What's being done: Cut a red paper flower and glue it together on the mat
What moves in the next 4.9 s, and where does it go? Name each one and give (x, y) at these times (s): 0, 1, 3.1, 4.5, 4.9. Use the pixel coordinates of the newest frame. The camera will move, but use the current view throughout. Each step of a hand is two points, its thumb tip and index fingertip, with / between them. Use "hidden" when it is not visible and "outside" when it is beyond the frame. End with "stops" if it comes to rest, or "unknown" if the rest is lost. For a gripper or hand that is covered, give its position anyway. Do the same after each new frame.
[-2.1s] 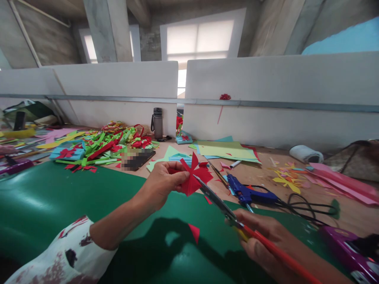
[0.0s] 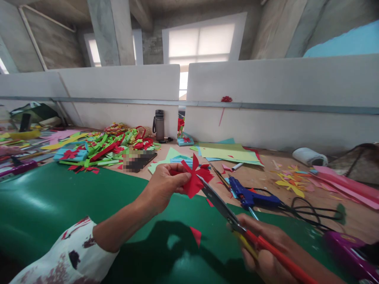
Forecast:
red paper flower: (195, 175) (196, 175) (186, 165) (227, 203) (224, 201)
scissors with red and yellow handles: (239, 227) (239, 227) hidden (244, 242) (244, 242)
left hand: (195, 176)/(190, 176) (196, 175)/(191, 178) (187, 163)/(180, 166) (226, 203)/(222, 204) (225, 204)/(226, 203)
right hand: (257, 253)/(227, 242) (238, 247)/(223, 227) unknown

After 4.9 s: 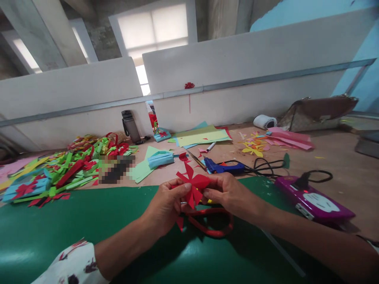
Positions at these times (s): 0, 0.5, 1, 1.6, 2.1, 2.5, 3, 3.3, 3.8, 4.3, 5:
red paper flower: (192, 183) (194, 187) (194, 187) (194, 191) (194, 189) (193, 190) (195, 189) (194, 190) (196, 190) (193, 192) (199, 200)
left hand: (193, 185)/(194, 184) (196, 189)/(195, 191) (194, 186)/(193, 184) (197, 190)/(192, 186) (194, 185)/(193, 182) (189, 179)/(191, 201) (201, 213)/(198, 175) (192, 191)/(198, 192) (196, 190)/(199, 190) (197, 191)/(202, 193) (208, 200)/(208, 203)
right hand: (202, 194)/(201, 199) (202, 189)/(203, 195) (202, 187)/(198, 193) (210, 186)/(201, 194) (210, 184)/(204, 191) (213, 181)/(206, 181) (208, 185)/(202, 183) (209, 183)/(203, 187) (211, 181)/(202, 185) (213, 181)/(204, 185) (198, 187)/(200, 191)

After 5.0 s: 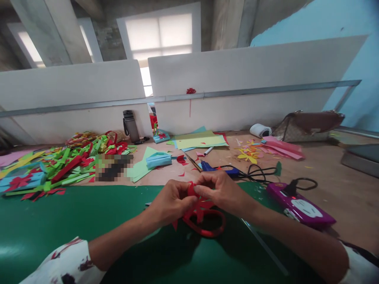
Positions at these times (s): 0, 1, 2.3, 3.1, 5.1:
red paper flower: (194, 200) (185, 178) (156, 148) (153, 166) (187, 196)
scissors with red and yellow handles: (200, 218) (200, 218) (174, 157) (166, 168) (166, 168)
blue hot glue gun: (217, 170) (217, 170) (217, 170) (217, 170) (223, 163)
light blue paper strip: hidden hidden hidden (191, 163) (202, 161)
left hand: (203, 201)/(203, 203) (186, 177)/(182, 180) (155, 148)/(153, 151) (153, 167)/(151, 169) (174, 193)/(177, 189)
right hand: (194, 187)/(196, 192) (196, 182)/(199, 191) (174, 160)/(177, 157) (185, 216)/(183, 221) (218, 173)/(223, 186)

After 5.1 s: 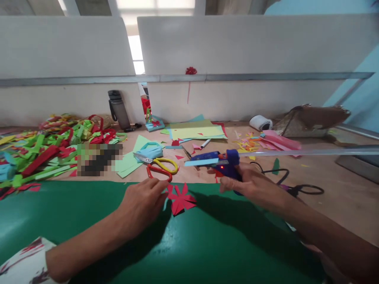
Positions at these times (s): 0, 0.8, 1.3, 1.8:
blue hot glue gun: (224, 163) (217, 176) (213, 183) (217, 173)
light blue paper strip: (201, 163) (197, 178) (195, 187) (176, 161)
left hand: (167, 196)/(170, 189) (177, 215)/(184, 212) (176, 195)/(178, 192) (168, 168)/(170, 174)

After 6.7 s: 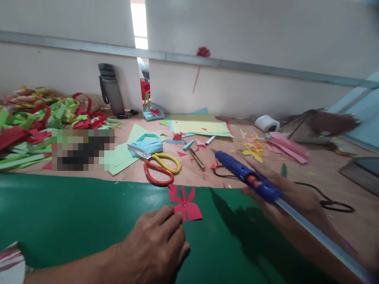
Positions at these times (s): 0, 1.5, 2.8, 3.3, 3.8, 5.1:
blue hot glue gun: (249, 177) (230, 183) stops
right hand: (248, 192)/(240, 166) (195, 193)/(191, 178) (195, 197)/(192, 203) (194, 195)/(191, 201) (191, 195)/(188, 203) (192, 201)/(187, 208)

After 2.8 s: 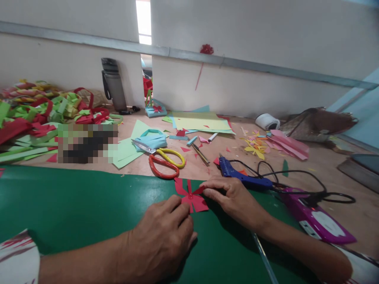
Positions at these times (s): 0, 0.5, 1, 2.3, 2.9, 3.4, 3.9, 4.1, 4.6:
right hand: (202, 190)/(198, 195) (200, 187)/(197, 194) (197, 187)/(194, 196) stops

